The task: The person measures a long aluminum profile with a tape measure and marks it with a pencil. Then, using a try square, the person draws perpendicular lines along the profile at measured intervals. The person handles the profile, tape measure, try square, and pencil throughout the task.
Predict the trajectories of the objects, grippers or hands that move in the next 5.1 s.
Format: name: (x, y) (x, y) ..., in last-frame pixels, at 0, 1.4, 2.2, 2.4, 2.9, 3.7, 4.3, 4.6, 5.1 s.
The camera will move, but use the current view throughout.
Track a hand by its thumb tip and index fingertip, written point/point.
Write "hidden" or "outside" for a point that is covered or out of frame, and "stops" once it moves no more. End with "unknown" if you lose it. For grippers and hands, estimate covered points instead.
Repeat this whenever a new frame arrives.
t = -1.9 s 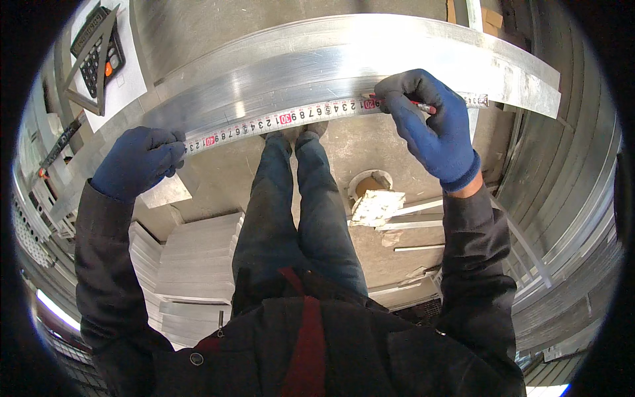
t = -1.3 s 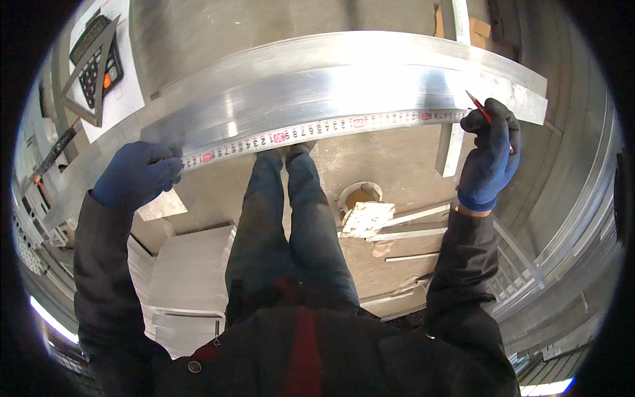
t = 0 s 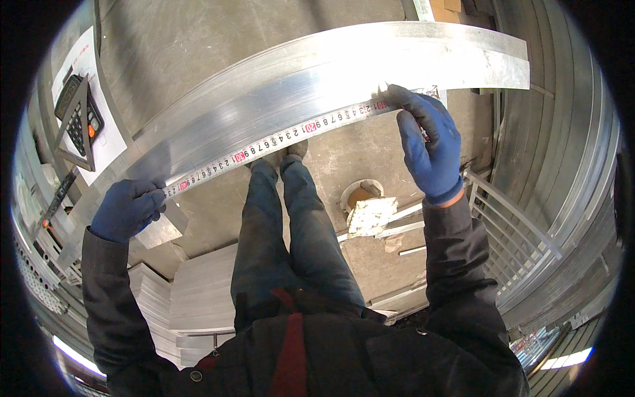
tape measure: (283, 137) (280, 138) (279, 138) (279, 138) (280, 137) (265, 144) (250, 150) stops
red pencil: (422, 130) (420, 125) (417, 124) (418, 124) (418, 124) (418, 121) (354, 112) (358, 109) (423, 80)
right hand: (401, 115)/(394, 89) (400, 114)/(394, 88) (400, 116)/(394, 89) (400, 116)/(394, 89) (400, 116)/(395, 90) (403, 115)/(395, 90) (356, 115)/(342, 90) (357, 110)/(349, 91) (435, 78)/(422, 68)

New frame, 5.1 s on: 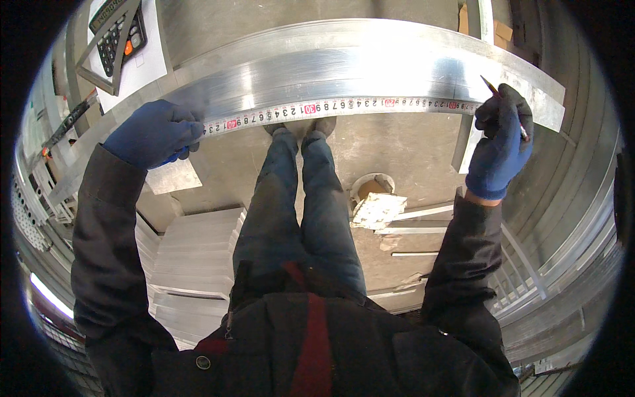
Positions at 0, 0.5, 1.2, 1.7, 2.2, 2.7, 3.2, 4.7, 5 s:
tape measure: (322, 106) (346, 104) (326, 107) (324, 107) (319, 107) (317, 108) (317, 108) (316, 108) (319, 154)
red pencil: (497, 96) (497, 114) (440, 119) (413, 109) (405, 101) (405, 100) (406, 101) (456, 101) (522, 186)
left hand: (200, 131)/(194, 142) (196, 129)/(194, 138) (201, 126)/(194, 140) (199, 126)/(191, 144) (203, 132)/(196, 139) (199, 127)/(192, 144) (201, 126)/(197, 138) (197, 135)/(194, 142) (199, 157)/(196, 164)
right hand: (508, 99)/(499, 86) (505, 116)/(498, 103) (422, 110)/(417, 95) (392, 104)/(387, 93) (382, 97)/(377, 89) (384, 96)/(377, 90) (385, 97)/(378, 90) (438, 87)/(423, 68) (522, 159)/(520, 138)

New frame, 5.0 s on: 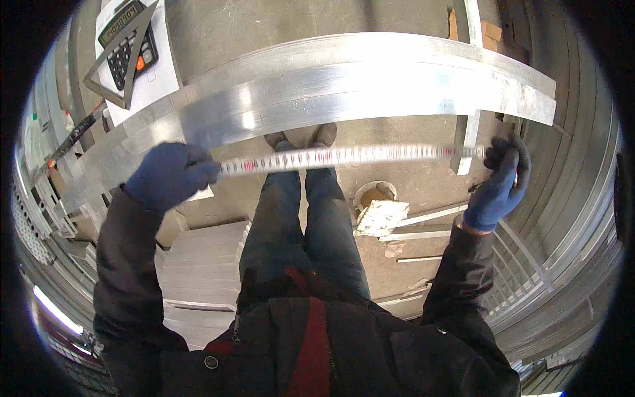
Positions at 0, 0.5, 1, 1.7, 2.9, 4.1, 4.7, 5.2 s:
tape measure: (332, 156) (356, 223) (418, 229) (510, 94) (520, 98) stops
red pencil: (515, 179) (453, 208) (395, 233) hidden (353, 177) hidden hidden hidden
triangular metal try square: (120, 62) (120, 62) (120, 62) (122, 59) (138, 113) (302, 101) (300, 95) (304, 98)
left hand: (213, 167)/(210, 174) (268, 233)/(265, 213) (399, 237)/(405, 186) (119, 105)/(105, 79) (164, 162)/(167, 143) (293, 133)/(319, 139) (298, 129)/(310, 126) (302, 130)/(318, 128)
right hand: (513, 153)/(510, 134) (443, 194)/(434, 183) (376, 236)/(387, 205) (519, 90)/(515, 88) (350, 198)/(346, 181) (353, 124)/(338, 132) (359, 120)/(348, 130) (354, 124)/(348, 132)

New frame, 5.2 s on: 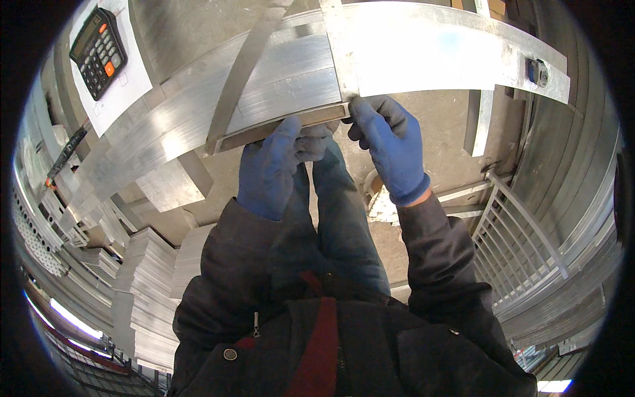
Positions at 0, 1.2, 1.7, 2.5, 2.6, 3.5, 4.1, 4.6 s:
triangular metal try square: (291, 79) (293, 79) (293, 78) (298, 62) stops
left hand: (290, 117)/(311, 113) (288, 116)/(311, 114) (289, 115)/(313, 116) (336, 120)/(337, 55) (335, 118)/(336, 50) (328, 115)/(333, 56) unknown

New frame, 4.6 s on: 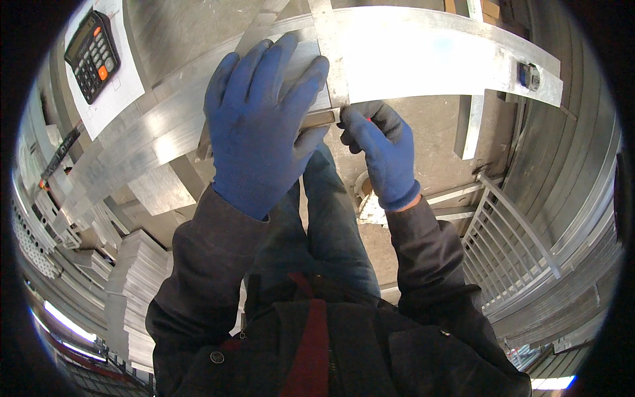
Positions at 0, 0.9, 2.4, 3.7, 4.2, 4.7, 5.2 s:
red pencil: (368, 120) (518, 97) hidden (424, 127) (396, 109) (393, 120) (396, 103)
triangular metal try square: (288, 71) (294, 60) (296, 45) (291, 61) stops
long aluminum profile: (298, 77) (298, 77) (348, 62) (298, 76) stops
right hand: (349, 118)/(345, 118) (489, 102)/(490, 84) (478, 66)/(454, 62) (438, 127)/(414, 93) (383, 108)/(383, 86) (364, 115)/(369, 86) (351, 114)/(369, 85)

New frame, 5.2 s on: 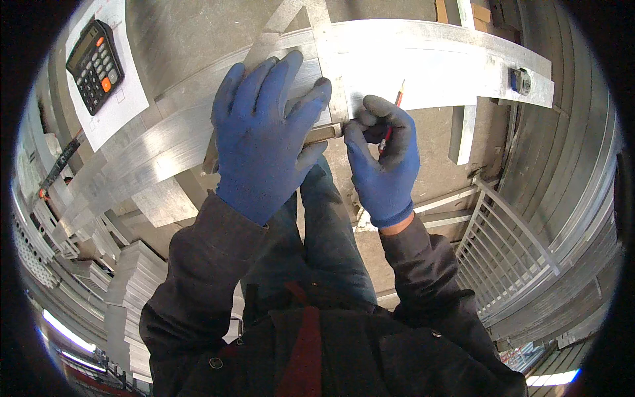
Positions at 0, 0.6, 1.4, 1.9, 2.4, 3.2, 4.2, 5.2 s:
red pencil: (393, 117) (393, 118) (410, 120) (375, 104) (381, 99) (382, 137) (357, 155) (274, 167)
triangular metal try square: (294, 77) (293, 78) (295, 78) (292, 76) (291, 76) (291, 78) (282, 76) (198, 116)
left hand: (323, 136)/(325, 83) (323, 139)/(329, 87) (322, 137)/(327, 86) (322, 137)/(325, 85) (322, 139)/(328, 84) (324, 138)/(328, 84) (323, 139)/(329, 86) (208, 177)/(179, 136)
right hand: (351, 128)/(367, 101) (350, 129)/(366, 101) (364, 129)/(386, 96) (365, 105)/(366, 80) (359, 94)/(359, 70) (358, 128)/(362, 107) (366, 140)/(353, 145) (248, 155)/(246, 161)

